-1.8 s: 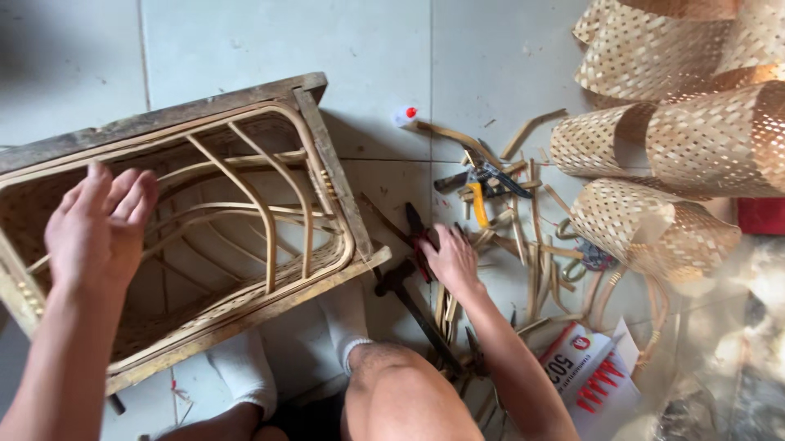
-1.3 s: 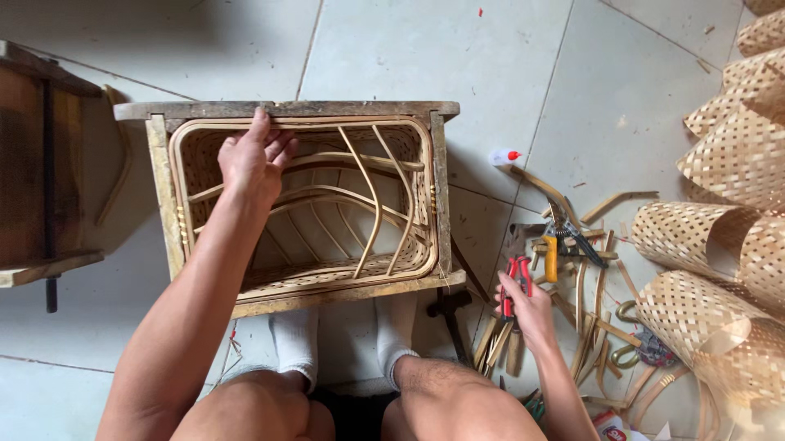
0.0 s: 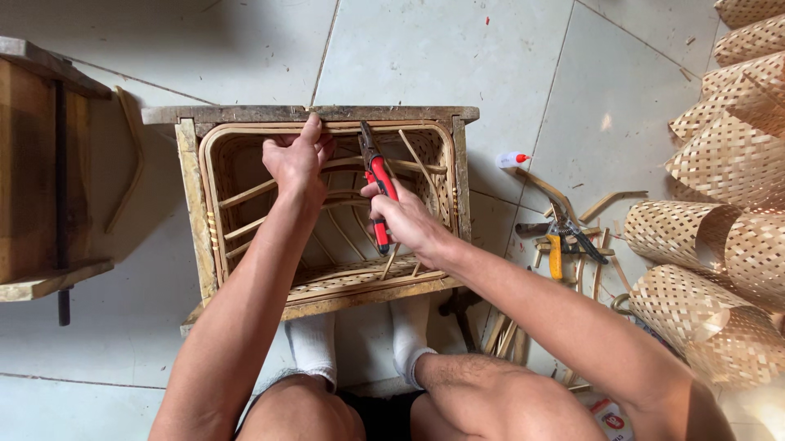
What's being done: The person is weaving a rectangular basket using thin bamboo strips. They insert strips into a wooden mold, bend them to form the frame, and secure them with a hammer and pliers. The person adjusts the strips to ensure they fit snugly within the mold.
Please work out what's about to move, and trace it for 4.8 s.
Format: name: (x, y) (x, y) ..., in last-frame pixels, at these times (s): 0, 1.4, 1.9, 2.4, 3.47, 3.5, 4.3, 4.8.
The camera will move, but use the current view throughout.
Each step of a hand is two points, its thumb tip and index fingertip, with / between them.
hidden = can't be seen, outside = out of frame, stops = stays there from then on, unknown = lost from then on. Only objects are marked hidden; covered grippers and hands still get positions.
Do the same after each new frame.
red-handled pliers: (378, 181) (490, 150) (520, 218) (478, 274) (490, 272) stops
wooden mold with woven basket: (325, 211) (325, 213) (328, 218) (318, 216) (328, 215) (329, 215) (341, 214) (381, 230)
thin bent bamboo strip: (391, 255) (408, 199) stops
left hand: (313, 116)/(296, 131) (310, 156)/(304, 154) (344, 145)/(298, 112) (322, 138)/(274, 117) (340, 321)/(329, 298) (340, 321)/(329, 299) (324, 139)/(360, 116) (306, 203)/(317, 167)
right hand: (375, 206)/(366, 194) (472, 180)/(468, 183) (507, 244)/(514, 249) (491, 276)/(499, 275) (384, 165)/(382, 137) (379, 166)/(378, 139) (357, 166)/(355, 148) (430, 230)/(432, 202)

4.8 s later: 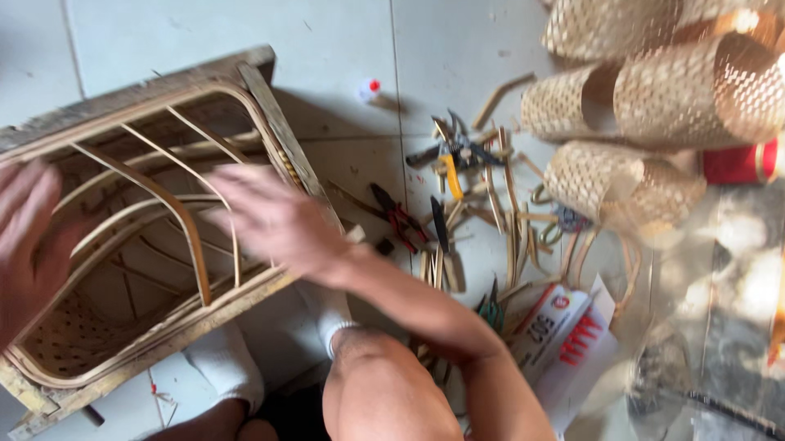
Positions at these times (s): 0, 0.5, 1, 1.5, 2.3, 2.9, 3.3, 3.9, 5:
wooden mold with woven basket: (159, 239) (187, 229) (178, 216) (123, 236) (137, 227) (151, 221) (141, 230) (140, 216) (143, 213)
wide bent bamboo strip: hidden hidden (457, 212) (294, 217) (111, 222) (152, 225) (153, 245) (100, 217) (100, 217)
pale bent bamboo strip: (352, 200) (352, 200) (352, 200) hidden hidden hidden hidden (342, 190) (79, 237)
left hand: (83, 236)/(66, 191) (171, 360)/(156, 323) (196, 344)/(179, 309) (190, 348)/(167, 317) (190, 346)/(167, 315) (46, 167)/(61, 128) (30, 190)/(60, 153) (145, 372)/(137, 331) (148, 365)/(111, 339)
right hand: (235, 216)/(224, 183) (403, 251)/(405, 243) (478, 186)/(482, 191) (291, 124)/(293, 81) (79, 176)/(61, 136) (87, 174)/(84, 150) (72, 209)/(72, 175) (357, 194)/(356, 180) (27, 200)/(14, 165)

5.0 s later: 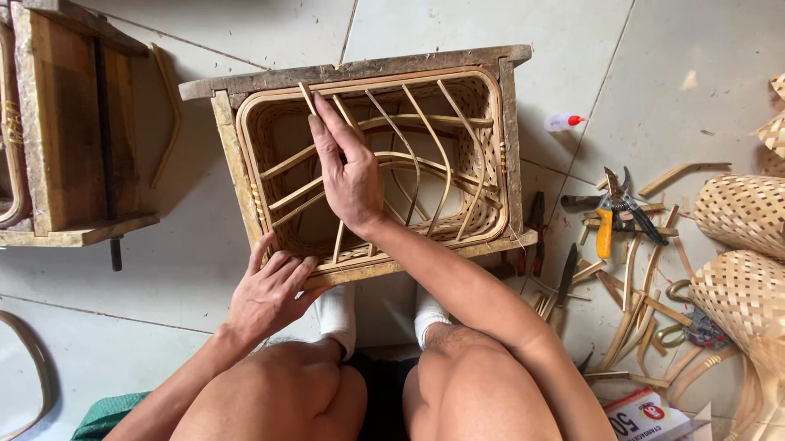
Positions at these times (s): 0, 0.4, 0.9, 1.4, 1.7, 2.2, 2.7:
dark hammer: (503, 269) (503, 269) (503, 269) (503, 269) (483, 294) (518, 295) (382, 271)
wooden mold with woven basket: (370, 169) (378, 180) (371, 174) (347, 163) (343, 168) (355, 164) (359, 171)
pale bent bamboo strip: (334, 172) (335, 184) (335, 192) (321, 169) stops
left hand: (322, 287)/(312, 256) (277, 149)/(281, 114) (276, 111)/(310, 85) (303, 296)/(306, 259) (313, 308)/(336, 256) (313, 321)/(335, 261) (322, 357)/(331, 270)
right hand: (321, 133)/(320, 105) (316, 140)/(316, 115) (309, 137)/(306, 113) (565, 234)/(571, 218) (474, 300)/(492, 288) (509, 310)/(508, 301) (397, 288)/(380, 253)

